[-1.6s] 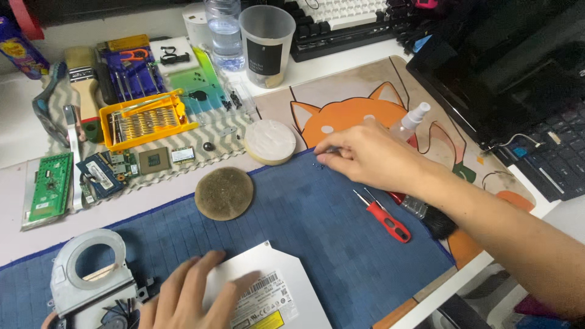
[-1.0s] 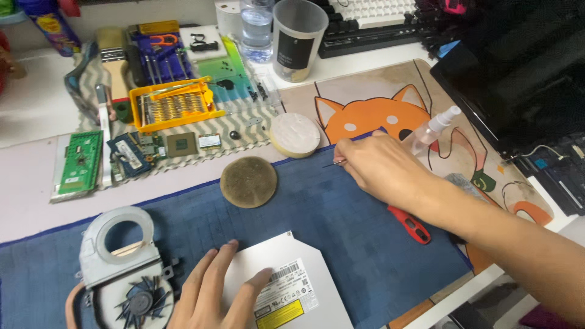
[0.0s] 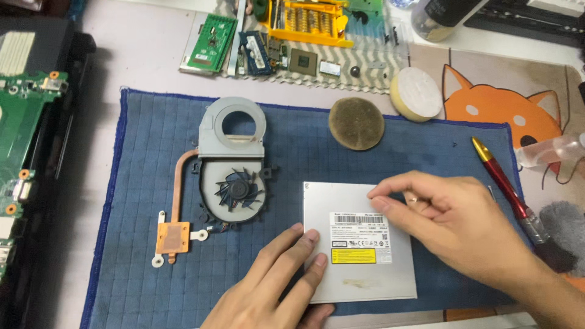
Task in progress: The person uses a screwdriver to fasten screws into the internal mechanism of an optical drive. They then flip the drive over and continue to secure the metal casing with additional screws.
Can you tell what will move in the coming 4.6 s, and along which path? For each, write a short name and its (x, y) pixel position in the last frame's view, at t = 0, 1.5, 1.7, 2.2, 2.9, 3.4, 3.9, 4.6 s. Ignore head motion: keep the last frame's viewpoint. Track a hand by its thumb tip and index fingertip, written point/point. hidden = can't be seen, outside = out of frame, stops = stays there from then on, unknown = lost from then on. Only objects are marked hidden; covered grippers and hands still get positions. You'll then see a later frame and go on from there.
small silver precision screwdriver: (413, 199) hidden (376, 153) (347, 127) (331, 150) (331, 152) (335, 162) (332, 173)
silver optical drive: (358, 241) (346, 242) (347, 241) (353, 237) (354, 232) (352, 233) stops
left hand: (335, 305)/(320, 258) (318, 300)/(315, 259) (317, 298)/(310, 261) (325, 297)/(317, 266) (323, 292)/(320, 260) stops
right hand: (380, 205)/(375, 206) (373, 155)/(345, 143) (373, 158)/(365, 142) (358, 108)/(346, 125) (316, 160)/(322, 157) (316, 162)/(320, 160) (317, 168)/(326, 166) (315, 172)/(318, 171)

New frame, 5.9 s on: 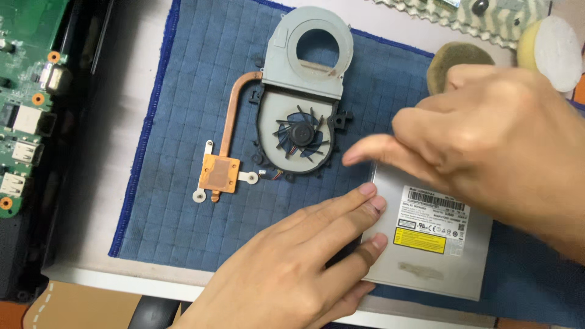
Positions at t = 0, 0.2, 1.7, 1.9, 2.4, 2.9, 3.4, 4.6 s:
small silver precision screwdriver: hidden hidden (548, 180) (559, 175) (518, 160) (516, 167) (511, 169) (477, 247)
silver optical drive: (430, 227) (428, 227) (452, 230) (471, 216) (460, 210) (459, 208) (461, 209) (447, 206)
left hand: (375, 279)/(373, 242) (373, 280)/(372, 241) (389, 294)/(389, 243) (405, 269)/(390, 246) (364, 257)/(394, 232) (385, 241)/(412, 229) (399, 246)/(400, 232) (388, 247)/(391, 237)
right hand: (346, 160)/(454, 159) (355, 167)/(433, 134) (524, 177)/(535, 167) (553, 173)/(540, 160) (503, 161)/(518, 150) (498, 163)/(518, 162) (494, 165)/(513, 163) (445, 233)/(478, 237)

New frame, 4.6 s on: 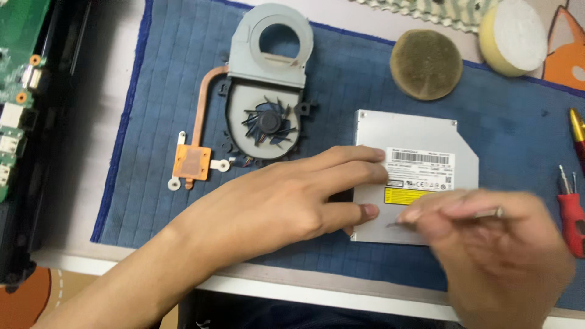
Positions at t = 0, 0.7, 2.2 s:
small silver precision screwdriver: (448, 218) (409, 244) hidden
left hand: (359, 221)/(365, 213) (357, 222)/(349, 219) (362, 229)/(344, 219)
right hand: (418, 208)/(447, 208) (378, 234)/(403, 237) (349, 241)/(392, 257)

